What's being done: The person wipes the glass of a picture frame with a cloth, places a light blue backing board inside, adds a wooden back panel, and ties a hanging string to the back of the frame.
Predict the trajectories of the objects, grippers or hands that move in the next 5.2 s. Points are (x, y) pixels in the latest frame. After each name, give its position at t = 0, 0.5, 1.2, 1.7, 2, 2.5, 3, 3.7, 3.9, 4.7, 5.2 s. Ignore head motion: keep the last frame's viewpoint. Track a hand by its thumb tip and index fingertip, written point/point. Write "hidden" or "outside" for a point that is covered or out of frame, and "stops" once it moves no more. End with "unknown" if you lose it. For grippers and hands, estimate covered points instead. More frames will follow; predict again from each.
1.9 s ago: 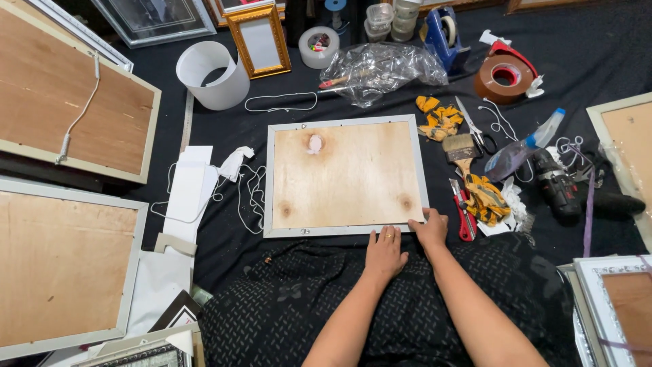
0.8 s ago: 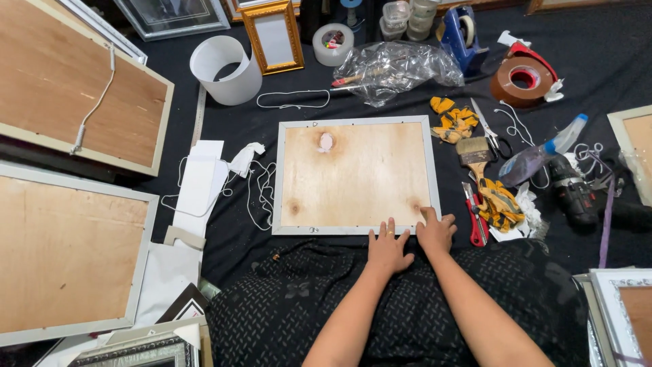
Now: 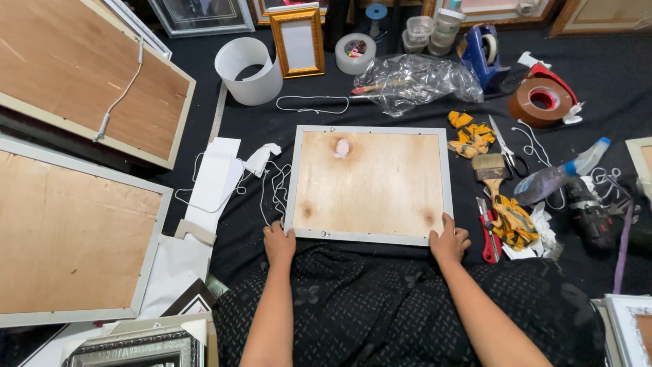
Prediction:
white hanging string: (277, 192) (277, 192) (277, 192) (277, 192) (277, 192) (277, 192) (281, 198) (318, 239) (321, 239) (338, 225) (345, 232)
left hand: (291, 231)/(279, 225) (317, 229)/(306, 209) (355, 192)/(345, 161) (355, 192)/(343, 162) (346, 214)/(330, 193) (321, 243)/(315, 210) (287, 229)/(279, 233) (379, 264)/(375, 261) (363, 248)/(365, 247) (230, 198)/(237, 195) (358, 247)/(357, 243)
right hand: (434, 232)/(444, 216) (410, 224)/(415, 207) (396, 225)/(403, 212) (394, 226)/(404, 207) (394, 226)/(404, 206) (398, 228)/(406, 210) (365, 263)/(357, 240) (373, 260)/(371, 250) (379, 254)/(377, 251) (440, 229)/(439, 228) (400, 246)/(397, 237)

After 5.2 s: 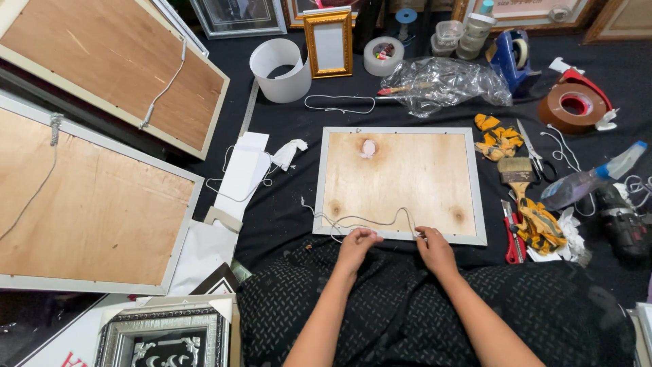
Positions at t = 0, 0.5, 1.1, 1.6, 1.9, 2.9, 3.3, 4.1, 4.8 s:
white hanging string: (365, 220) (350, 219) (326, 217) (360, 192) (342, 195) (340, 134) (334, 149) stops
left hand: (377, 235)/(376, 231) (289, 224)/(289, 217) (271, 217)/(270, 218) (280, 214)/(281, 216) (287, 216)/(289, 211) (347, 212)/(344, 204) (347, 230)/(346, 223) (353, 235)/(348, 228) (353, 234)/(349, 227)
right hand: (419, 238)/(416, 229) (413, 223)/(410, 215) (384, 203)/(389, 206) (434, 176)/(437, 169) (382, 167)/(385, 164) (363, 243)/(360, 250) (390, 230)/(387, 226) (378, 236)/(380, 232) (359, 227)/(361, 224)

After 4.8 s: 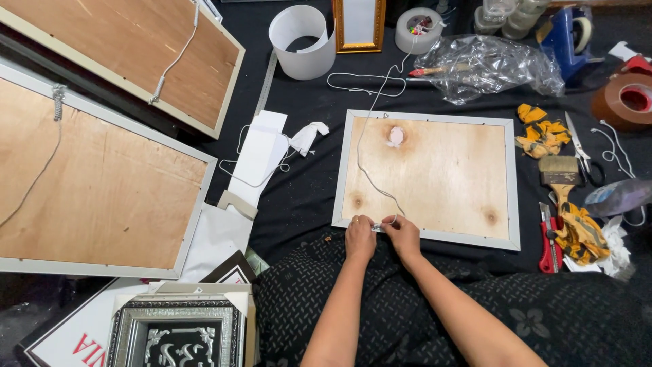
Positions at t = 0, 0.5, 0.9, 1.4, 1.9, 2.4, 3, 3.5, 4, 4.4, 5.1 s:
white picture frame with wooden back panel: (428, 177) (428, 177) (428, 177) (428, 177) (428, 177) (428, 177) (428, 177) (429, 192) stops
white hanging string: (360, 141) (360, 140) (361, 140) (375, 140) (375, 151) (382, 155) (390, 161) (387, 180) (389, 181) (384, 175) (384, 175)
left hand: (373, 232)/(370, 224) (371, 229)/(368, 224) (365, 219)/(362, 219) (368, 208)/(366, 204) (383, 226)/(372, 216) (380, 220)/(378, 218) (383, 220)/(380, 219) (383, 239)/(378, 236) (385, 237)/(381, 234) (382, 235)/(378, 232) (386, 230)/(382, 226)
right hand: (381, 225)/(383, 222) (376, 227)/(378, 224) (382, 226)/(385, 217) (384, 214)/(381, 211) (408, 196)/(401, 194) (410, 193)/(403, 191) (408, 242)/(406, 247) (407, 264)/(406, 269) (400, 233)/(401, 220) (386, 216)/(388, 215) (389, 184)/(391, 186)

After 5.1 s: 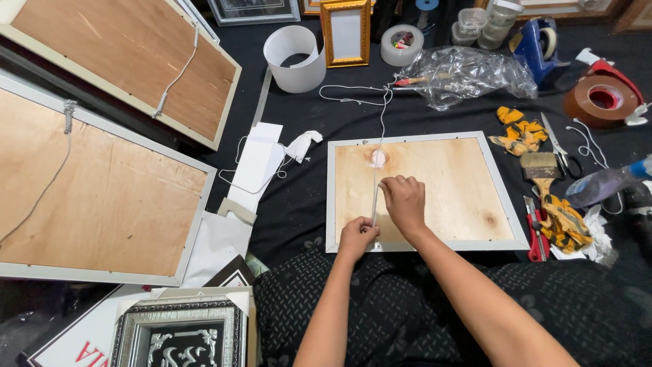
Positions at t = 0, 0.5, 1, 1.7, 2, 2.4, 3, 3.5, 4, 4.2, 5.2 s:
left hand: (381, 230)/(377, 227) (378, 227)/(376, 226) (374, 225)/(370, 222) (368, 223)/(369, 222) (369, 224)/(369, 222) (368, 223)/(369, 221) (367, 222)/(367, 221) stops
right hand: (381, 185)/(384, 187) (401, 212)/(392, 198) (378, 222)/(379, 219) (372, 231)/(371, 230) (365, 238)/(365, 234) (368, 235)/(369, 231) (375, 229)/(374, 234) (416, 203)/(426, 212) (370, 232)/(372, 229) (372, 230)/(373, 227) (369, 224)/(370, 220)

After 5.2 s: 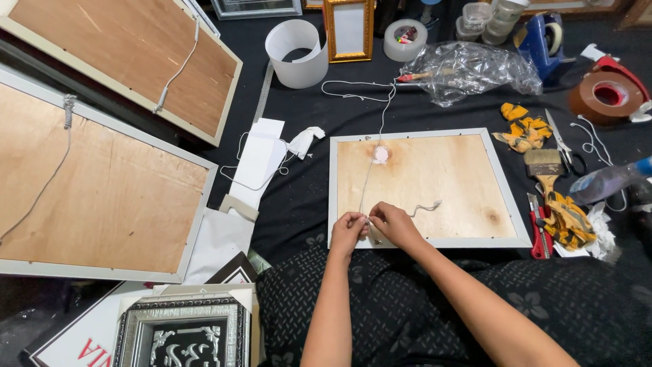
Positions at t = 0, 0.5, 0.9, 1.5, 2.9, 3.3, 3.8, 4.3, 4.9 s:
right hand: (371, 220)/(372, 216) (371, 227)/(370, 224) (368, 226)/(370, 222) (380, 220)/(376, 226) (379, 233)/(378, 233) (370, 219)/(371, 216) (369, 213)/(368, 210) (375, 228)/(373, 224) (373, 229)/(365, 227)

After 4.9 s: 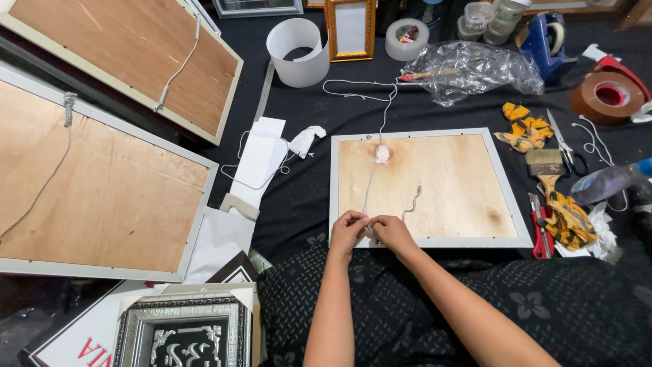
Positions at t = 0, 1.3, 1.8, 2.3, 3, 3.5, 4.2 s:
right hand: (375, 228)/(366, 226) (366, 239)/(373, 230) (364, 237)/(367, 231) (363, 235)/(368, 231) (374, 228)/(377, 229) (393, 209)/(398, 221) (374, 225)/(375, 222)

